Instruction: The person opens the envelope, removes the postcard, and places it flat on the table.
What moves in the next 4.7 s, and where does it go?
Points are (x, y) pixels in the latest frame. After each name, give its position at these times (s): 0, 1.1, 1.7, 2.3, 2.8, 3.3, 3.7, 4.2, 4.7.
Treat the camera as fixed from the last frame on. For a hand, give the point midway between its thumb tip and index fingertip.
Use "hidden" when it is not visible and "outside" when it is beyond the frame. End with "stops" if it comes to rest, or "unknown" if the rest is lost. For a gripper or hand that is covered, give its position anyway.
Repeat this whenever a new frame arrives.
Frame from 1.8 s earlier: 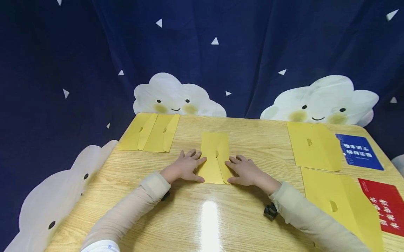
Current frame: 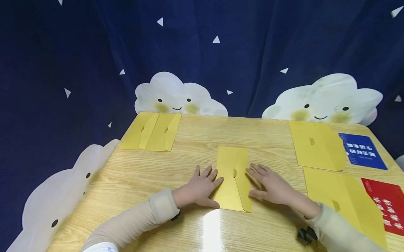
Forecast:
left hand: (224, 192) (237, 172) (239, 176) stops

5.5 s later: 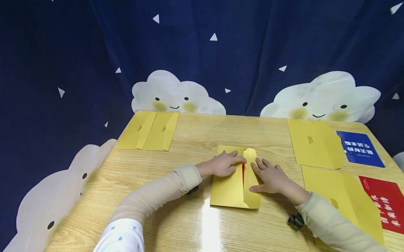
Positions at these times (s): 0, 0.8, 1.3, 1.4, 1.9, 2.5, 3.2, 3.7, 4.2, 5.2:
red postcard with white text: (243, 173) (243, 173) (241, 172) (241, 173) (244, 177) (246, 178) (249, 178) (251, 178) (251, 177) (257, 177)
left hand: (242, 164) (248, 170) stops
right hand: (252, 176) (251, 176) (247, 177) (247, 179) (248, 178) (248, 179) (254, 178) (253, 174) (255, 172) (264, 172)

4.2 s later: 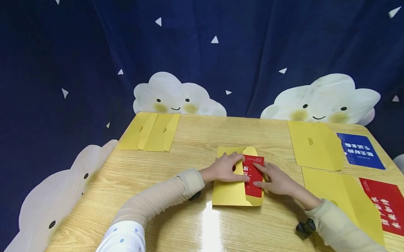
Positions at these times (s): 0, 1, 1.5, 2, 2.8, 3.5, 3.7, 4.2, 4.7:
red postcard with white text: (252, 176) (258, 175) (261, 176) (266, 175) (281, 171) (291, 168) (292, 169) (296, 169) (296, 172)
left hand: (249, 170) (249, 170) (249, 170) (249, 170) (250, 174) (249, 177) (249, 175) (234, 190) (230, 197)
right hand: (255, 173) (265, 173) (269, 173) (275, 170) (291, 166) (301, 165) (302, 165) (304, 167) (305, 169)

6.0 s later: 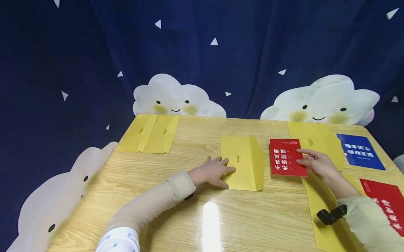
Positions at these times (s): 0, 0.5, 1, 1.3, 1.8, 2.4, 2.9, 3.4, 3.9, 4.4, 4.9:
yellow envelope: (241, 161) (242, 155) (244, 150) (245, 146) (245, 142) (245, 138) stops
red postcard with white text: (287, 157) (284, 150) (282, 146) (283, 145) (281, 141) (279, 141) stops
right hand: (295, 155) (293, 148) (292, 144) (293, 142) (291, 138) (289, 138) (294, 136) (279, 142) (257, 146) (226, 144) (198, 140)

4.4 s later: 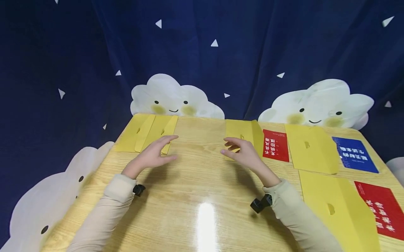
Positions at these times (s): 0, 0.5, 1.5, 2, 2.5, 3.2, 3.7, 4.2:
yellow envelope: (160, 133) (160, 133) (160, 134) (161, 134) (164, 134) (166, 136) (169, 138) (170, 140)
left hand: (179, 147) (157, 140) (152, 145) (155, 145) (157, 146) (160, 148) (162, 151) (164, 152)
right hand: (225, 146) (196, 141) (166, 146) (168, 148) (170, 149) (173, 152) (176, 155) (178, 157)

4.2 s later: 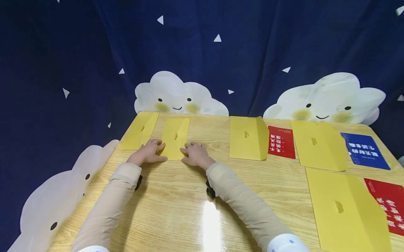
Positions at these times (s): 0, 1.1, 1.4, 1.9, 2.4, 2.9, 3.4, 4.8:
yellow envelope: (174, 138) (179, 143) (180, 145) (183, 148) (185, 152) (187, 155) (186, 156) (197, 175)
left hand: (168, 150) (172, 157) (173, 159) (175, 163) (177, 168) (178, 161) (179, 157) (189, 176)
right hand: (182, 155) (189, 161) (191, 163) (193, 166) (197, 171) (199, 160) unknown

